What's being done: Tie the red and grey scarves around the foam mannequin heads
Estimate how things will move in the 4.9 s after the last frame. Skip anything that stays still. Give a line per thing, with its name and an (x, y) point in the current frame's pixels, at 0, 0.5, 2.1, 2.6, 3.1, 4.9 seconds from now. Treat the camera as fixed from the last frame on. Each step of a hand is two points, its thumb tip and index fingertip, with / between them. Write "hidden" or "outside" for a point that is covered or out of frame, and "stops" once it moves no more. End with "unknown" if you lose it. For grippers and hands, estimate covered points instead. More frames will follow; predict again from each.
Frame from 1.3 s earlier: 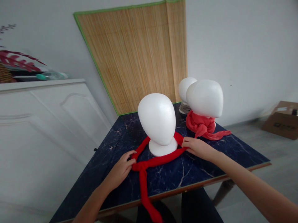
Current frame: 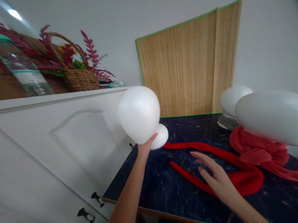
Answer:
white foam mannequin head: (141, 118) (134, 125) (142, 120) stops
deep red scarf: (237, 164) (237, 164) (159, 159) (157, 153) (157, 149) (157, 149)
left hand: (156, 134)/(142, 130) (143, 136)/(134, 133) unknown
right hand: (200, 168)/(192, 154) (176, 157)/(170, 155) (167, 112)/(168, 109) (165, 117)/(164, 118) (179, 147)/(180, 144) (284, 145)/(286, 135)

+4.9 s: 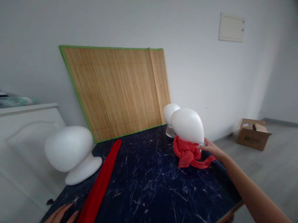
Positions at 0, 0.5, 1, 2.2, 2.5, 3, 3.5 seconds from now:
white foam mannequin head: (188, 127) (188, 126) (146, 146) (146, 145) (146, 145) (147, 144) (105, 144)
coral red scarf: (188, 153) (184, 157) (140, 189) (136, 179) (128, 174) (173, 158) (173, 158)
right hand: (198, 146)/(199, 138) (186, 144)/(187, 136) (144, 172)/(157, 154) (168, 168)/(163, 167) (181, 155)/(172, 153) unknown

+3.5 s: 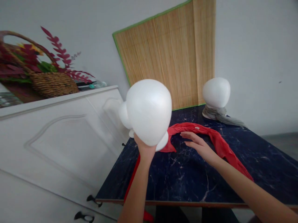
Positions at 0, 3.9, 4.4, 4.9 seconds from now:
white foam mannequin head: (149, 113) (115, 134) stops
grey scarf: (219, 115) (211, 112) hidden hidden
right hand: (186, 144)/(182, 134) (210, 109)/(222, 105) unknown

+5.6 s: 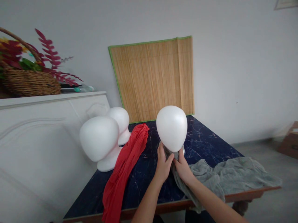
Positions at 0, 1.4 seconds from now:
grey scarf: (191, 172) (170, 161)
left hand: (171, 155)/(163, 141) (153, 150)/(155, 151)
right hand: (172, 157)/(177, 142) (183, 141)/(183, 142)

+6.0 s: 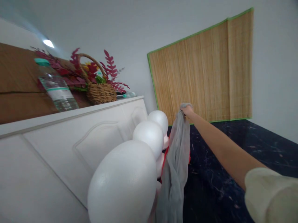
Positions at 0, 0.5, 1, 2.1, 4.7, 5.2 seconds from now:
white foam mannequin head: (123, 189) (123, 189) (123, 189) (123, 189) (127, 181) outside

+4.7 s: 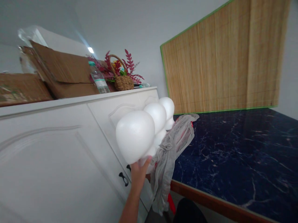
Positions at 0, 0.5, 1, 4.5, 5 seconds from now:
white foam mannequin head: (136, 136) (107, 150) (188, 136) (233, 128) (233, 128)
grey scarf: (170, 149) (170, 149) (170, 149) (272, 86) (233, 86)
left hand: (149, 157)/(140, 151) (133, 162)/(121, 156) (205, 165)/(200, 159) (161, 59)/(152, 58) unknown

